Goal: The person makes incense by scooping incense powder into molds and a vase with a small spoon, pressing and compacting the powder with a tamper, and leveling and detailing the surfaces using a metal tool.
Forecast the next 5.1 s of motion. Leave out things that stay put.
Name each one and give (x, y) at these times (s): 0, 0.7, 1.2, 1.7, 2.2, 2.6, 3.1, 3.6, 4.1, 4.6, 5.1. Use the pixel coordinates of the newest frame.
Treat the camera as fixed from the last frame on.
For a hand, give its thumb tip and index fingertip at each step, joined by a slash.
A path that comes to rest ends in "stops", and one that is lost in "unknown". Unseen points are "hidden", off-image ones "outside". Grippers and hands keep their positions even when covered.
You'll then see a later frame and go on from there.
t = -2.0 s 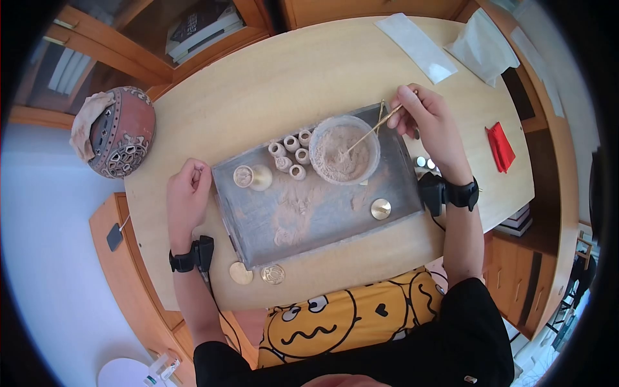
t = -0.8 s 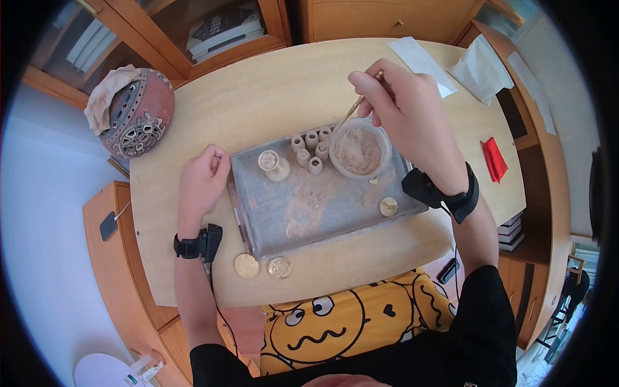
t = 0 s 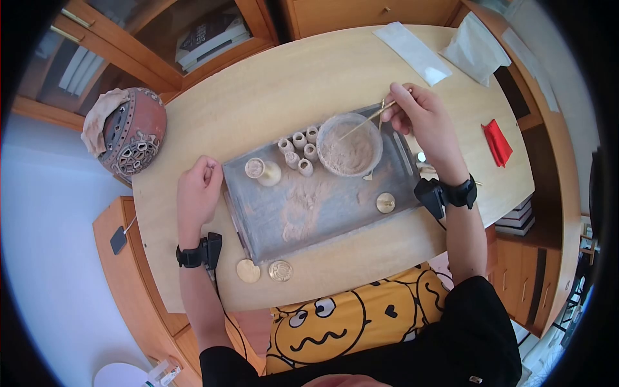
long thin brass spoon: (374, 115) (361, 114) (374, 128) (359, 112) (381, 108) (373, 128) (361, 100) (355, 103) (374, 120) (371, 104) (354, 100)
right hand: (395, 86)/(387, 106) (385, 92)/(376, 107) (391, 97)/(386, 117) (388, 81)/(377, 100) (407, 86)/(397, 100) (393, 97)/(388, 114) (386, 71)/(376, 89) (382, 76)/(373, 91) (393, 91)/(389, 109) (396, 76)/(385, 96) (379, 71)/(369, 89)

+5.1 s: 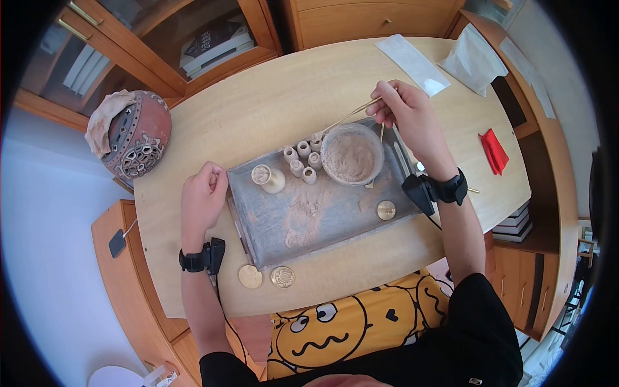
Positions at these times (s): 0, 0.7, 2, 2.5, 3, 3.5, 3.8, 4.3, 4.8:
long thin brass spoon: (357, 110) (380, 137) (386, 116) (375, 132) (353, 111) (381, 113) (369, 131) (374, 138) (355, 112)
right hand: (382, 83)/(372, 100) (394, 107)/(391, 125) (410, 89)/(400, 104) (395, 102)/(390, 120) (379, 84)/(370, 100) (410, 89)/(399, 102) (388, 110)/(384, 121) (391, 112)/(387, 127) (377, 86)/(369, 102)

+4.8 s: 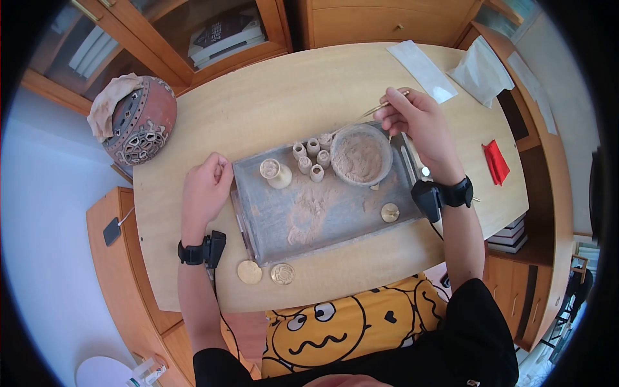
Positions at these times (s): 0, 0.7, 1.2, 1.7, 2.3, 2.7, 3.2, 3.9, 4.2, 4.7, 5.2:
long thin brass spoon: (368, 113) (372, 108) (388, 142) (368, 110) (358, 113) (403, 127) (387, 134) (356, 112) (356, 111) (382, 135) (383, 125)
right hand: (392, 90)/(382, 105) (395, 94)/(384, 104) (405, 117)/(400, 133) (390, 87)/(381, 103) (378, 96)/(370, 105) (423, 110)/(414, 119) (411, 109)/(403, 123) (377, 87)/(369, 104) (377, 90)/(369, 104) (402, 112)/(397, 125) (405, 100)/(398, 116)

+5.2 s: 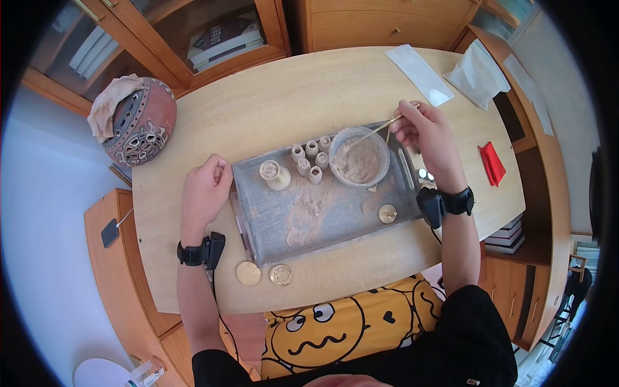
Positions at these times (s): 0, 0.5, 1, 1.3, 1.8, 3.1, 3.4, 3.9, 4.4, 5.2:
long thin brass spoon: (380, 128) (354, 114) (372, 115) (390, 136) (378, 129) (356, 113) (392, 125) (383, 135) (357, 113) (389, 138)
right hand: (402, 103)/(395, 119) (373, 91)/(366, 105) (394, 97)/(383, 109) (406, 112)/(401, 126) (401, 103)/(395, 118) (381, 93)/(371, 104) (414, 103)/(405, 115) (402, 112)/(396, 125) (379, 91)/(370, 105) (402, 118)/(398, 129)

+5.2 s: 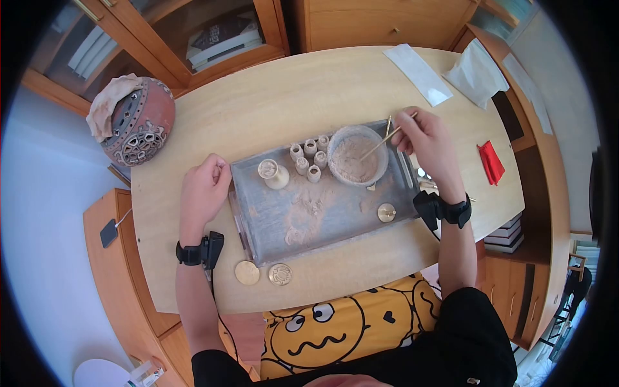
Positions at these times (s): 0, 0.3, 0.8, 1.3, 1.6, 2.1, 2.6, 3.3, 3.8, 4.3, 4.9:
long thin brass spoon: (388, 136) (382, 134) (357, 112) (357, 112) (391, 125) (379, 134) (352, 115) (389, 122) (378, 143) (374, 139) (359, 140)
right hand: (401, 116)/(397, 127) (401, 111)/(396, 123) (378, 90)/(371, 103) (381, 95)/(372, 106) (413, 104)/(405, 114) (399, 110)/(394, 123) (376, 91)/(368, 105) (411, 99)/(403, 111) (394, 115)/(390, 131) (400, 113)/(391, 126) (392, 119)/(383, 132)

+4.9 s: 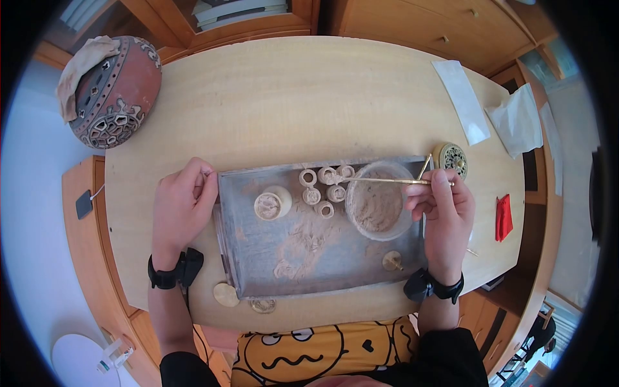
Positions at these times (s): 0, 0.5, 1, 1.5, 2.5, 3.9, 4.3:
long thin brass spoon: (394, 181) (399, 183) (442, 175) (429, 179) (398, 175) (395, 173) (421, 183)
right hand: (442, 171)/(425, 180) (442, 184)/(431, 183) (479, 175)/(466, 176) (459, 172)/(439, 175) (440, 176)/(420, 172) (440, 170)/(419, 170) (466, 180)/(447, 180)

